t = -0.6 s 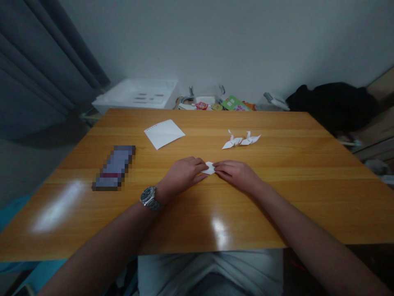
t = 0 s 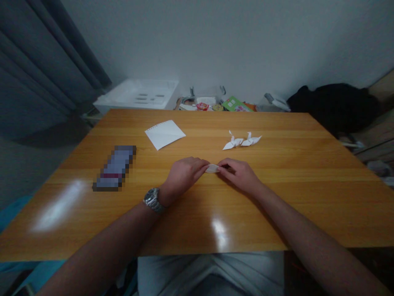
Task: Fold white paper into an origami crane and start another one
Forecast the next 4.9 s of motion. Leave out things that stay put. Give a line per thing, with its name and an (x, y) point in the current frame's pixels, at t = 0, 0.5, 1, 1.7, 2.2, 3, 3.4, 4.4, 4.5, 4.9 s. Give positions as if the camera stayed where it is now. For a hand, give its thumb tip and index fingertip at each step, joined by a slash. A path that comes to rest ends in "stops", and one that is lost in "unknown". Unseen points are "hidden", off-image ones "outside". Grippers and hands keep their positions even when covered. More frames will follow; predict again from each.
left hand: (208, 169)/(207, 167) (208, 169)/(211, 162) (209, 177)/(211, 176) (208, 176)/(209, 173) (209, 176)/(209, 174) (210, 173)/(209, 173) (211, 173)/(210, 173) (210, 170)/(209, 169) (209, 171)/(210, 170) (208, 176)/(211, 171)
right hand: (219, 169)/(217, 170) (220, 166)/(221, 170) (219, 169)/(218, 168) (216, 178)/(213, 178) (215, 177)/(214, 177) (215, 174)/(215, 176) (215, 172)/(215, 174) (217, 176)/(213, 176) (217, 177)/(213, 175) (218, 178)/(211, 171)

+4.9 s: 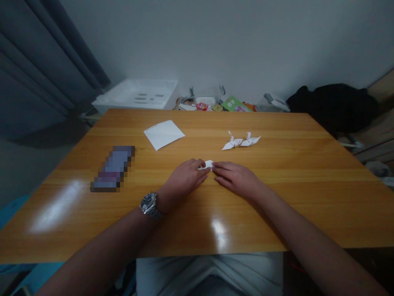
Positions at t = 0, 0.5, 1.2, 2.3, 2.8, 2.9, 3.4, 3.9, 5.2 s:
left hand: (207, 176)/(210, 171) (207, 176)/(210, 172) (203, 175)/(208, 171) (205, 179)/(210, 169) (208, 179)/(207, 165) (207, 177)/(206, 164) (199, 172)/(208, 163) (203, 172)/(206, 166) (207, 173)/(207, 172)
right hand: (217, 178)/(210, 171) (218, 179)/(211, 171) (221, 178)/(211, 171) (220, 179)/(211, 171) (216, 180)/(208, 174) (213, 181)/(205, 178) (214, 169)/(207, 166) (213, 173)/(207, 169) (211, 173)/(208, 170)

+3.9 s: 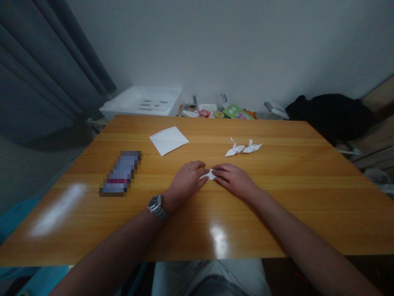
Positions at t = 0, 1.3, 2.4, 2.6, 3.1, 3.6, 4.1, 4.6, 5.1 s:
left hand: (207, 177)/(210, 172) (211, 179)/(211, 178) (210, 175)/(210, 176) (210, 173)/(211, 171) (209, 173)/(212, 172) (210, 179)/(212, 175) (207, 181)/(211, 173) (205, 183)/(210, 173) (212, 188)/(214, 171)
right hand: (216, 179)/(210, 175) (215, 178)/(211, 176) (215, 174)/(214, 176) (215, 173)/(214, 175) (214, 176)/(212, 176) (219, 181)/(210, 175) (220, 186)/(210, 173) (222, 183)/(213, 174) (216, 185)/(213, 170)

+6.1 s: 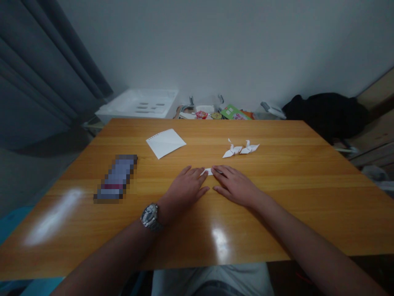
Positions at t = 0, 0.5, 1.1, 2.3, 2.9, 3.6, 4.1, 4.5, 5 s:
folded white origami paper: (209, 171) (210, 171) (209, 176) (210, 177) stops
left hand: (208, 188)/(208, 174) (209, 184)/(210, 172) (208, 179)/(208, 179) stops
right hand: (216, 188)/(211, 171) (216, 184)/(211, 171) (215, 180)/(210, 178) (215, 178)/(212, 175) (216, 177)/(215, 178) (216, 179)/(217, 180) (217, 179)/(218, 180) (219, 179)/(219, 180) (222, 178)/(221, 180)

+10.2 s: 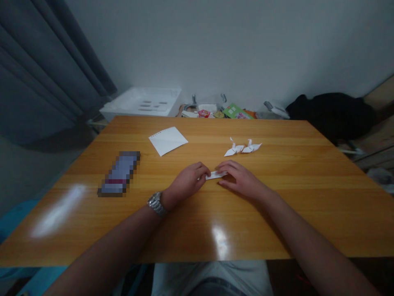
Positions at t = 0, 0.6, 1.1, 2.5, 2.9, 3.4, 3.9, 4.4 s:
left hand: (205, 176)/(210, 178) (210, 178)/(210, 178) (211, 179)/(211, 178) (209, 188)/(212, 182) (209, 180)/(210, 179) (210, 181)/(209, 179) (209, 175)/(210, 174) (212, 174)/(211, 175)
right hand: (221, 182)/(217, 176) (217, 179)/(216, 178) (217, 177)/(216, 178) (217, 185)/(212, 183) (219, 181)/(214, 180) (219, 179)/(216, 180) (220, 175)/(219, 175) (217, 176)/(218, 176)

